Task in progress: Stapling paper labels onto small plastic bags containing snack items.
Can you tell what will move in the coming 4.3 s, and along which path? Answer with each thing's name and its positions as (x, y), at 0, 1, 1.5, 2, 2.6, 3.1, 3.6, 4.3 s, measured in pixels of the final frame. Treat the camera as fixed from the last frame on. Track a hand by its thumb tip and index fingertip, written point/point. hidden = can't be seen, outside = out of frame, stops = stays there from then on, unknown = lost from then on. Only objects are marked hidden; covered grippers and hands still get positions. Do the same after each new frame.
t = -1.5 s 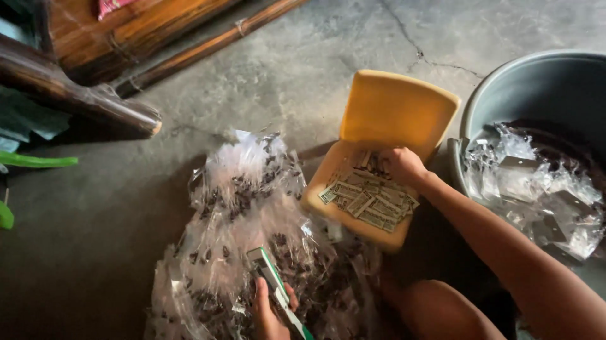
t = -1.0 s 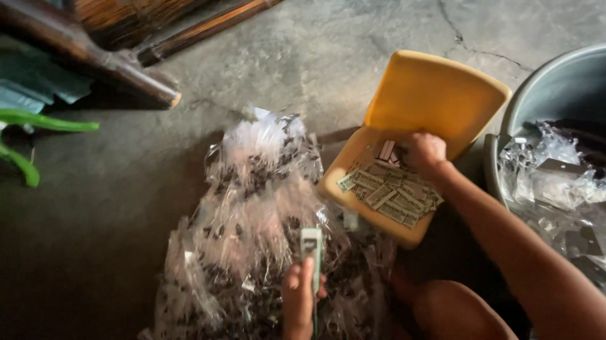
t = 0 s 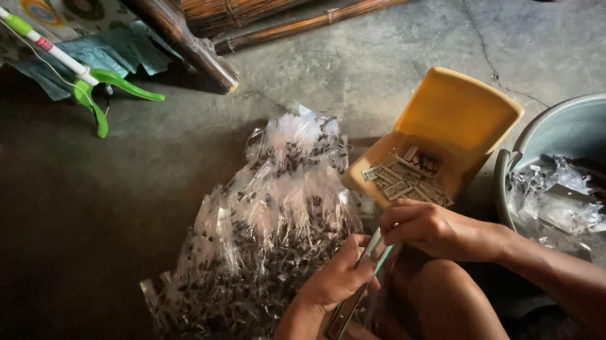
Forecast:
green and white stapler: (365, 274) (367, 276) (359, 270) (336, 246) (327, 206) (385, 155) (400, 152) (369, 174)
strip of staples: (378, 237) (381, 242) (372, 230) (350, 203) hidden hidden hidden hidden
left hand: (377, 264)/(375, 247) (375, 274)/(378, 252) (368, 265)/(369, 246) (343, 238)/(345, 217) (328, 201)/(329, 190) (356, 184)/(336, 153) (353, 212)/(356, 201) (343, 195)/(339, 186)
right hand: (404, 246)/(386, 243) (402, 248)/(393, 249) (397, 236)/(381, 237) (365, 204)/(355, 204) (353, 186)/(344, 152) (394, 143)/(374, 144) (394, 141)/(387, 143) (355, 188)/(361, 176)

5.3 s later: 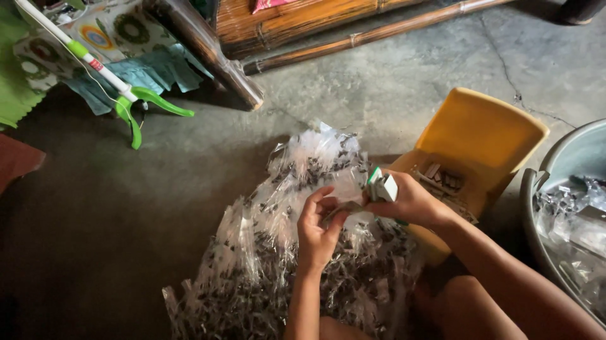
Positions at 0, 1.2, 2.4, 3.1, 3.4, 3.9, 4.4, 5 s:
green and white stapler: (382, 187) (393, 191) (395, 174) (399, 173) (402, 170) (360, 189) (373, 168) (402, 176)
paper label with snack bags attached: (348, 206) (359, 210) (356, 200) (356, 185) (365, 182) (339, 201) (331, 190) (363, 189)
small clear snack bag: hidden hidden hidden hidden (301, 206) (307, 191) (324, 187) hidden
left hand: (348, 212)/(336, 188) (349, 213)/(340, 193) (351, 209)/(346, 208) (338, 191)/(337, 186) (313, 214)/(303, 216) (310, 196)/(302, 197) (330, 199)/(305, 182) (329, 244)/(321, 241)
right hand: (367, 209)/(367, 196) (373, 213)/(373, 195) (379, 168)/(378, 165) (374, 185)/(378, 177) (379, 180)/(384, 172) (351, 194)/(356, 188) (350, 186)/(357, 171) (376, 185)/(386, 173)

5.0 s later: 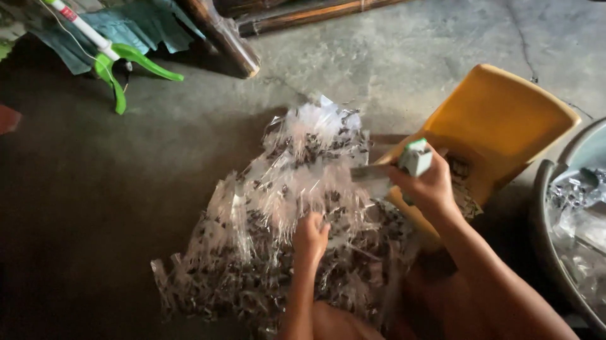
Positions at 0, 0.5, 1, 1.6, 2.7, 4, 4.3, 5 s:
green and white stapler: (415, 161) (414, 161) (409, 160) (391, 169) (404, 153) (408, 148) (398, 156) (375, 160)
paper label with snack bags attached: (371, 173) (373, 171) (374, 171) (362, 173) (365, 182) (367, 155) (359, 164) (330, 176)
small clear snack bag: hidden (348, 230) (325, 196) (352, 174) hidden hidden hidden hidden
small clear snack bag: hidden hidden hidden hidden hidden (303, 188) (303, 178) (329, 165)
left hand: (329, 227)/(321, 223) (355, 236)/(338, 235) (332, 190)/(331, 193) (351, 176)/(344, 176) (351, 193)/(346, 190) (302, 196)/(298, 196) (303, 189)/(298, 189) (335, 178)/(315, 156)
right hand: (386, 170)/(398, 157) (389, 168)/(398, 161) (388, 168)/(398, 159) (375, 174)/(387, 168) (382, 150)/(381, 145) (390, 156)/(395, 146) (379, 166)/(386, 157) (349, 175)/(355, 161)

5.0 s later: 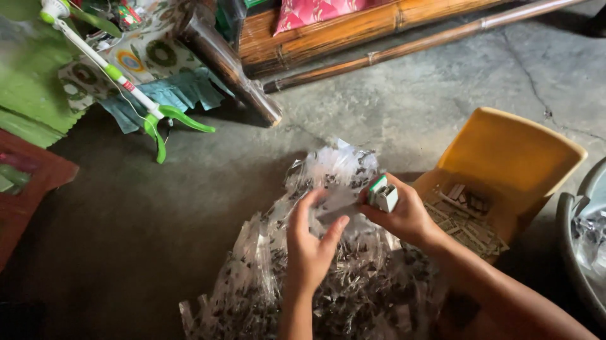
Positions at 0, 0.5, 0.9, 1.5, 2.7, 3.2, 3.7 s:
green and white stapler: (383, 195) (392, 201) (389, 194) (376, 191) (375, 196) (401, 221) (416, 236)
paper label with snack bags attached: (341, 211) (361, 220) (365, 220) (368, 228) (350, 211) (370, 233) (381, 248)
small clear snack bag: (339, 200) (367, 238) hidden hidden hidden hidden hidden
left hand: (343, 212)/(325, 193) (358, 233)/(357, 223) (363, 228)/(357, 223) (370, 237)/(366, 235) (345, 222)/(339, 212) (375, 244)/(343, 226) (386, 251)/(350, 211)
right hand: (359, 210)/(364, 196) (373, 221)/(375, 204) (379, 187)/(379, 185) (360, 185)/(368, 192) (366, 210)/(365, 198) (386, 233)/(387, 224) (401, 242)/(401, 228)

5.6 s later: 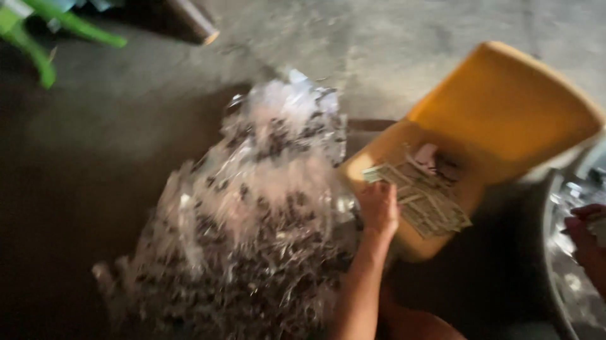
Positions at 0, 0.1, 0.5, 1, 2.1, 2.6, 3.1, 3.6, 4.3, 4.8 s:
green and white stapler: hidden hidden (389, 167) (350, 163) (366, 219) (355, 206) (363, 222) (377, 177) (344, 192) (376, 172)
printed paper label: (377, 175) (379, 172) (353, 180) (311, 169) (319, 223) (300, 212) (321, 250) (303, 239) (296, 205) (333, 180)
small clear snack bag: hidden hidden hidden (253, 184) (303, 207) (303, 232) (316, 272) (314, 264) (298, 232) (334, 199)
left hand: (400, 203)/(391, 190) (402, 201)/(394, 189) (339, 193)/(333, 178) (266, 194)/(258, 194) (280, 203)/(274, 198) (312, 298)/(292, 268) (315, 284)/(306, 273) (309, 243)/(298, 239) (292, 214)/(287, 205) (244, 210)/(242, 213)

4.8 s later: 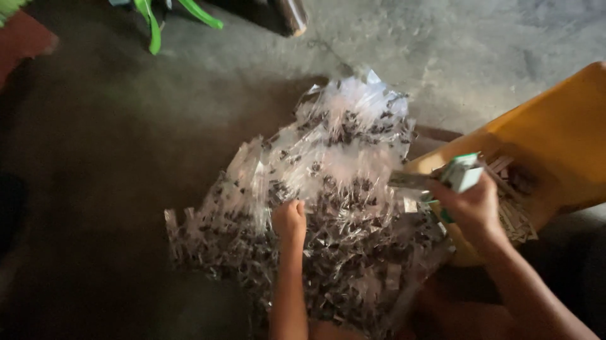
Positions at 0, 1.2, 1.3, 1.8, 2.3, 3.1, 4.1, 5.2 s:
green and white stapler: (459, 178) (519, 219) (521, 218) (429, 180) (451, 186) (438, 189) (503, 218) (456, 159)
printed paper label: (411, 179) (446, 239) (437, 231) (406, 225) (400, 196) (390, 197) (463, 242) (421, 199)
small clear snack bag: (409, 198) (439, 281) (437, 279) (417, 251) (396, 232) (392, 221) (456, 291) (429, 234)
small clear snack bag: (299, 199) (422, 244) (426, 246) hidden hidden hidden hidden hidden
small clear snack bag: hidden hidden hidden hidden hidden (272, 173) (448, 272) (424, 231)
left hand: (302, 200)/(299, 203) (426, 262)/(436, 252) (432, 273)/(438, 254) (407, 228)/(399, 227) (386, 206)/(387, 206) (294, 187)/(285, 189) (465, 255)/(467, 251) (420, 209)/(410, 204)
right hand: (429, 185)/(441, 175) (461, 240)/(474, 216) (457, 240)/(469, 216) (418, 172)/(418, 176) (425, 197)/(429, 177) (413, 202)/(416, 186) (462, 237)/(473, 216) (442, 145)/(440, 161)

